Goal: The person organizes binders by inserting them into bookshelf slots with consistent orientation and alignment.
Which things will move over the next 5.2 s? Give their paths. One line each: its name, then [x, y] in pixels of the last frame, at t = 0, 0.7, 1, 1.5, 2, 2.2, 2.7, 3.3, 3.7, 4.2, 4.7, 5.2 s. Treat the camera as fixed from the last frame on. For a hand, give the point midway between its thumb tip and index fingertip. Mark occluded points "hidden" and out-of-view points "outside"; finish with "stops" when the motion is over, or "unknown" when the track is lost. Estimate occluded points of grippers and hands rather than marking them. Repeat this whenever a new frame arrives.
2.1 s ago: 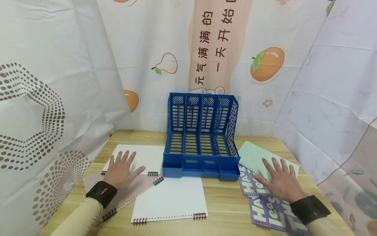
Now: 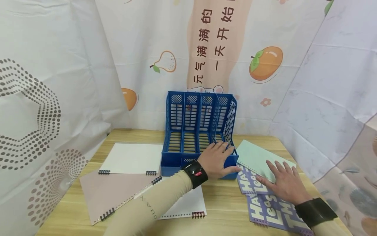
mint green spiral notebook: [263, 159] [263, 159] [265, 160] [265, 160] [268, 166] [270, 168] [270, 170] [270, 170] [271, 170] [270, 170] [271, 170] [273, 165]
left hand: [241, 159] [261, 171] [262, 172] [265, 175] [267, 178] [267, 180] [265, 187] [264, 189] [262, 186] [262, 186] [262, 179] [268, 169]
right hand: [268, 171] [267, 174] [262, 175] [263, 179] [269, 186] [271, 189] [273, 193] [274, 193] [277, 194] [279, 193] [282, 192] [291, 186]

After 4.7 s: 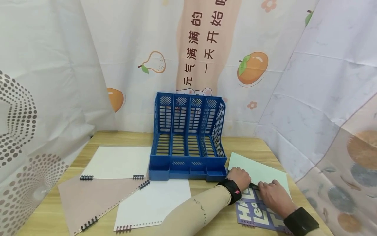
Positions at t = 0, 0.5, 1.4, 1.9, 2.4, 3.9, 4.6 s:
mint green spiral notebook: [258, 171] [260, 167] [257, 154] [264, 148] [263, 144] [239, 117] [232, 118]
left hand: [250, 180] [255, 170] [246, 142] [221, 127] [195, 123] [158, 149] [158, 150]
right hand: [268, 192] [276, 186] [282, 180] [283, 174] [274, 164] [242, 140] [235, 140]

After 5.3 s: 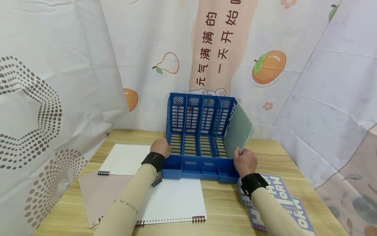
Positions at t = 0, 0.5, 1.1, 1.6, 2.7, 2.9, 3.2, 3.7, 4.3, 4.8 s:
left hand: [171, 149] [171, 149] [171, 149] [169, 149] [181, 140] [192, 143] [210, 153] [239, 170] [261, 189] [274, 205]
right hand: [243, 154] [241, 153] [241, 151] [244, 151] [251, 159] [255, 164] [258, 170] [261, 182] [273, 201] [279, 211]

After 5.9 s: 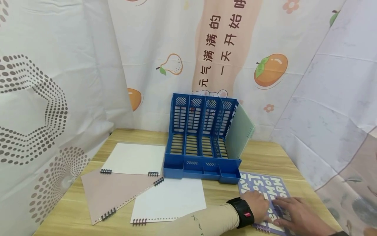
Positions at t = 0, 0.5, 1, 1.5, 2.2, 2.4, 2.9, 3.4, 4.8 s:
purple lettered spiral notebook: [264, 187] [264, 187] [263, 187] [265, 188] [270, 188] [273, 187] [268, 174] [290, 192] hidden
left hand: [273, 216] [269, 209] [271, 212] [271, 211] [270, 202] [274, 200] [281, 190] [286, 175] [184, 131]
right hand: [278, 216] [277, 212] [277, 211] [282, 210] [283, 210] [281, 206] [292, 203] [298, 205] unknown

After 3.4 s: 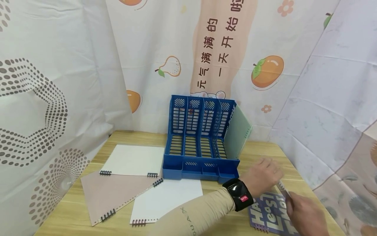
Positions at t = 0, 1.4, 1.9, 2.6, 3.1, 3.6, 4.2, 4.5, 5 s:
purple lettered spiral notebook: [281, 187] hidden hidden [260, 130] [240, 128] [232, 129] [231, 132] [232, 134] [232, 137]
left hand: [283, 174] [183, 132] [173, 147] [172, 150] stops

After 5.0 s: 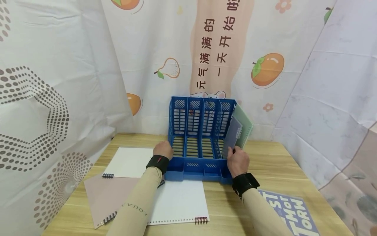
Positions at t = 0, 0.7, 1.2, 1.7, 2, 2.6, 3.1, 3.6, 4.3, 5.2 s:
purple lettered spiral notebook: [285, 211] [285, 211] [285, 211] [285, 211] [285, 211] [285, 211] [285, 211] [285, 211] [272, 210] [263, 202]
left hand: [173, 152] [173, 152] [173, 152] [173, 152] [172, 152] [177, 144] [205, 152] [235, 174] [273, 210] [266, 217]
right hand: [235, 150] [241, 152] [242, 156] [243, 155] [244, 156] [247, 164] [257, 176] [272, 198] [291, 223] [279, 221]

